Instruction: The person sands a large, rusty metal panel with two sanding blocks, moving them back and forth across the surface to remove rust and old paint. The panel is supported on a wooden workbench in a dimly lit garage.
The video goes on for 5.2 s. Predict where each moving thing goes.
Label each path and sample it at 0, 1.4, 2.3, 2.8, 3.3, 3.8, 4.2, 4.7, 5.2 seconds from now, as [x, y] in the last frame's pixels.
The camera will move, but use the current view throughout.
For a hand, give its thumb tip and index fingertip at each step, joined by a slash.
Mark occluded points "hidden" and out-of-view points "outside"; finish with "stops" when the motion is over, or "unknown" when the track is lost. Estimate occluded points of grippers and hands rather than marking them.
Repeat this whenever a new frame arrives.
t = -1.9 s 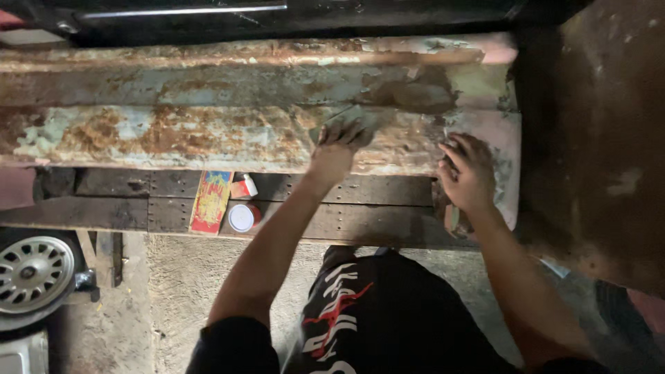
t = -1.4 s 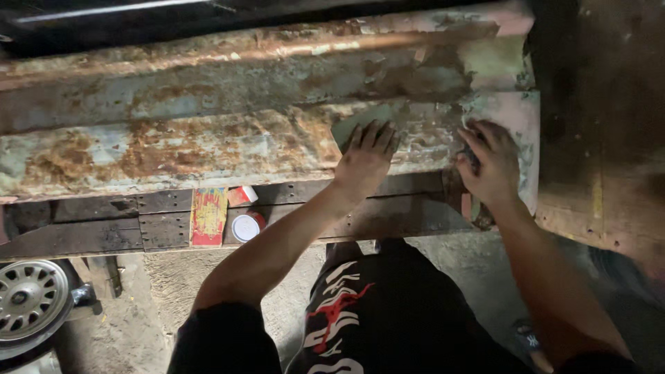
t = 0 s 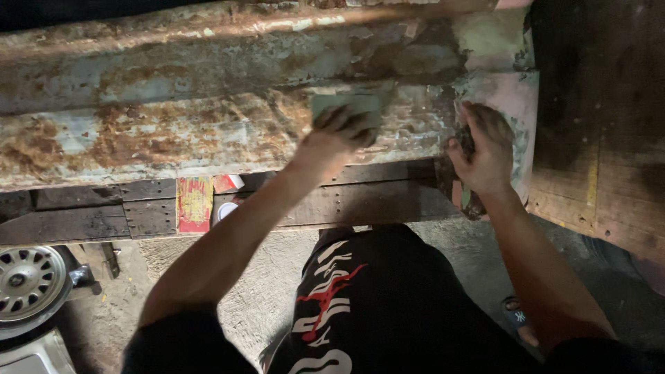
gray-green sanding pad: [346, 112] [312, 125] [330, 123] [332, 135] [330, 139] [329, 146] [332, 145] [331, 146] [341, 142]
left hand: [332, 152]/[371, 137] [310, 152]/[331, 124] [327, 165]/[354, 142] [323, 171]/[349, 154] [327, 169]/[343, 156] [320, 172]/[346, 155] [322, 170]/[347, 156] [317, 176]/[340, 160] [342, 158]/[368, 145]
right hand: [453, 139]/[465, 101] [450, 140]/[450, 112] [451, 139]/[450, 112] [450, 136]/[452, 110] [449, 135]/[456, 103] [450, 133]/[448, 108] [447, 132]/[449, 103] stops

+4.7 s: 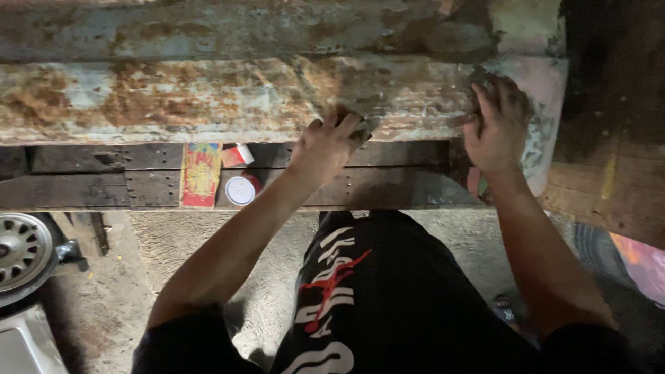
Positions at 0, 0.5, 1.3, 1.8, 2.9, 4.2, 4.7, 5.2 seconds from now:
gray-green sanding pad: [351, 127] [363, 121] [371, 119] [371, 121] [392, 118] [403, 115] [388, 112] [381, 123]
left hand: [335, 156]/[359, 142] [363, 138]/[391, 126] [375, 134]/[385, 128] [365, 139]/[388, 127] [384, 132]/[407, 119] [402, 129]/[421, 117] [378, 132]/[401, 120] [374, 134]/[395, 121]
right hand: [472, 120]/[477, 85] [471, 120]/[479, 86] [469, 120]/[481, 85] [467, 120]/[482, 81] [469, 121]/[486, 80] [460, 117]/[469, 89] stops

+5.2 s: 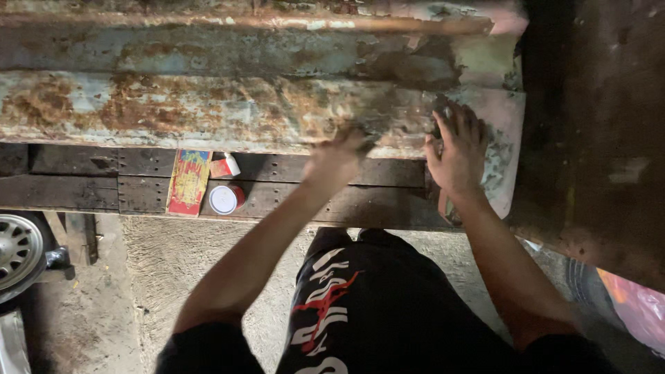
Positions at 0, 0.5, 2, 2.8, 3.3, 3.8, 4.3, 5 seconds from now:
gray-green sanding pad: [357, 139] [363, 136] [385, 135] [352, 137] [347, 142] [347, 143] [348, 138] [367, 141]
left hand: [351, 149]/[370, 138] [362, 156]/[373, 150] [374, 156]/[388, 151] [334, 160]/[355, 152] [333, 158]/[358, 148] [327, 159]/[350, 153] [332, 153]/[357, 144] [352, 155]/[369, 140]

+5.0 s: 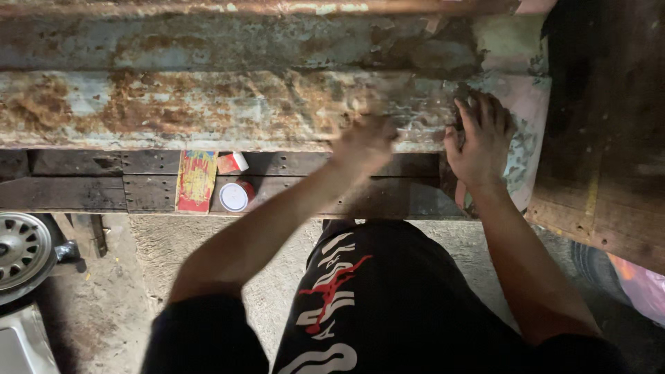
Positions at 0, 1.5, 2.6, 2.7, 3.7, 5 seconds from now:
gray-green sanding pad: [380, 130] [383, 134] [350, 137] [365, 138] [355, 131] [374, 111]
left hand: [365, 145]/[382, 129] [376, 155]/[380, 148] [347, 167]/[352, 164] [346, 162]/[360, 157] [354, 155]/[363, 139] [299, 108]/[296, 86]
right hand: [451, 129]/[459, 100] [451, 134]/[459, 104] [444, 130]/[452, 106] [442, 132]/[451, 106] [445, 130]/[454, 98] [368, 134]/[369, 122]

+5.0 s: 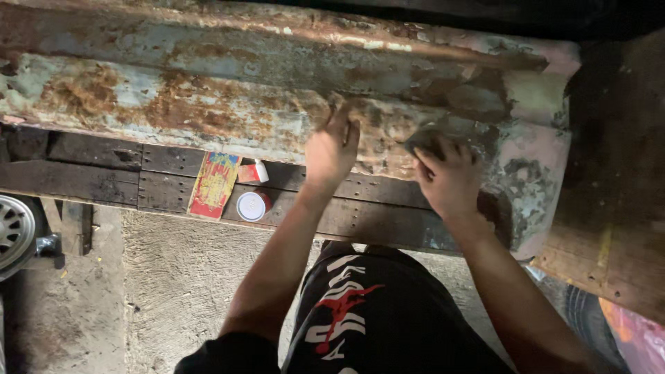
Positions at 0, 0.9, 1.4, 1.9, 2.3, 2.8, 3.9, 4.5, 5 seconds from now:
gray-green sanding pad: [424, 143] [428, 152] [432, 157] [412, 144] [420, 149] [414, 144] [414, 143] [430, 156] [413, 150]
left hand: [351, 131]/[350, 109] [374, 129]/[365, 100] [373, 133]/[369, 104] [372, 134]/[368, 104] [369, 136]/[367, 105] [371, 135]/[368, 103] [367, 131]/[364, 101] [364, 134]/[362, 104] [359, 135]/[360, 109]
right hand: [415, 165]/[417, 153] [417, 176]/[408, 163] [420, 176]/[410, 159] [410, 173]/[405, 156] [415, 174]/[409, 156] [415, 176]/[406, 156] [416, 178]/[407, 157] [416, 173]/[405, 155] [415, 179]/[402, 158]

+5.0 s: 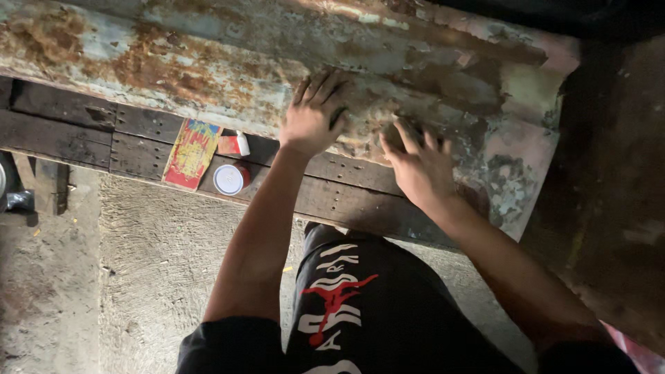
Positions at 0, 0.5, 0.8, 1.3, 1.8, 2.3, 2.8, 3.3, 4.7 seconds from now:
gray-green sanding pad: [398, 135] [398, 131] [394, 135] [400, 147] [402, 143] [402, 122] [404, 132] [407, 137] [409, 144]

